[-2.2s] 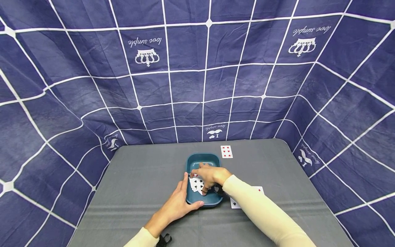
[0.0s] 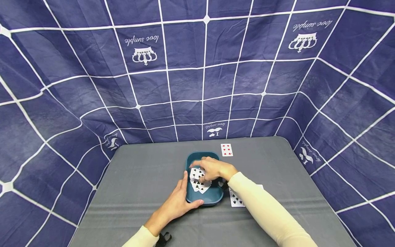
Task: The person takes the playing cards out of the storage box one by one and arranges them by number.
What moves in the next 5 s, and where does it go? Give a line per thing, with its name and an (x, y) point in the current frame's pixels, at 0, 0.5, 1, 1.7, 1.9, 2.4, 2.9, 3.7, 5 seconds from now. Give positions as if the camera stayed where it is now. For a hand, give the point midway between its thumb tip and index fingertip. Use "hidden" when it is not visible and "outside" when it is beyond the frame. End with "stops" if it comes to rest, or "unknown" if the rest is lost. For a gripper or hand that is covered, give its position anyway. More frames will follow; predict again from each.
seven of spades card: (197, 174) (199, 170) (203, 165) (209, 162) (213, 161) (220, 160) (229, 161) (231, 168) (231, 170)
right hand: (192, 176) (193, 172) (199, 168) (205, 166) (207, 165) (215, 163) (224, 164) (226, 171) (227, 164)

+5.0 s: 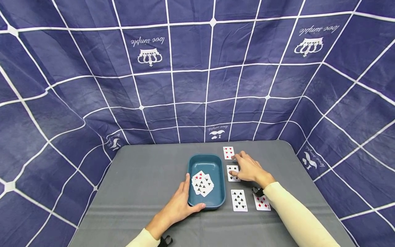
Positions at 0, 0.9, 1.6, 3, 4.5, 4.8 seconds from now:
right hand: (230, 167) (212, 167) (199, 178) (198, 189) (201, 187) (199, 186)

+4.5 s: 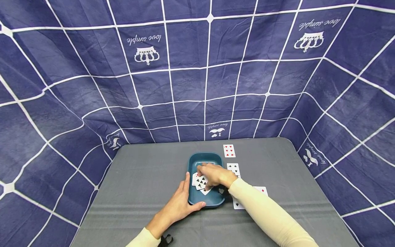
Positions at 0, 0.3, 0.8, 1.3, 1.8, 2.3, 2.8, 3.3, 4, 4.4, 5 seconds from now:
seven of clubs card: (201, 183) (201, 181) (201, 175) (202, 171) (203, 169) (207, 165) (212, 162) (219, 159) (229, 157) (234, 155) (240, 153)
right hand: (201, 186) (199, 184) (195, 178) (195, 173) (198, 172) (202, 168) (207, 166) (215, 162) (226, 159) (230, 158) (237, 155)

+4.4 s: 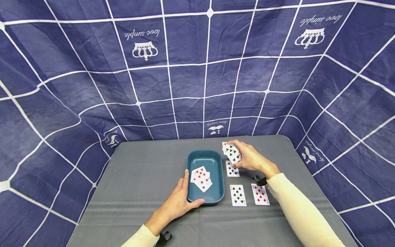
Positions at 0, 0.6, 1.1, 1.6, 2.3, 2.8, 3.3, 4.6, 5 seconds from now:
seven of clubs card: (233, 153) (239, 151) (245, 154) (249, 162) (249, 161) (240, 156) (224, 155) (214, 159) (225, 157)
eight of clubs card: hidden hidden hidden hidden hidden (238, 155) (222, 155) (205, 186) (205, 186)
right hand: (229, 156) (236, 153) (242, 156) (247, 164) (247, 161) (237, 153) (221, 150) (215, 158) (224, 151)

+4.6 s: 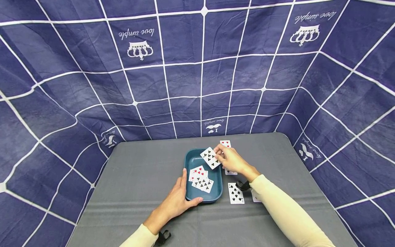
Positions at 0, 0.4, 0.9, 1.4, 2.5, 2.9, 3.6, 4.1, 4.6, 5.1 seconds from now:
seven of clubs card: (211, 158) (222, 155) (236, 157) (246, 163) (250, 166) stops
right hand: (213, 156) (222, 149) (237, 153) (246, 163) (251, 166) (245, 161) (208, 174) (198, 192) stops

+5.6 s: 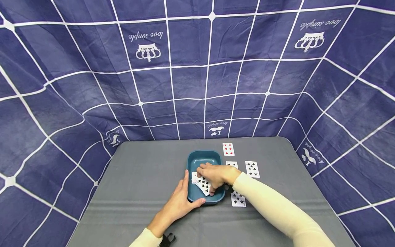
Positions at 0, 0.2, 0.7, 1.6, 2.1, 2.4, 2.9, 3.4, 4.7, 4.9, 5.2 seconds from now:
eight of clubs card: (204, 185) (205, 184) (207, 178) (230, 170) (246, 174) (255, 179) (270, 186) (277, 191) (280, 197) stops
right hand: (203, 190) (202, 188) (202, 181) (226, 173) (242, 176) (252, 181) (267, 190) (274, 195) (257, 179) (248, 176) (237, 172)

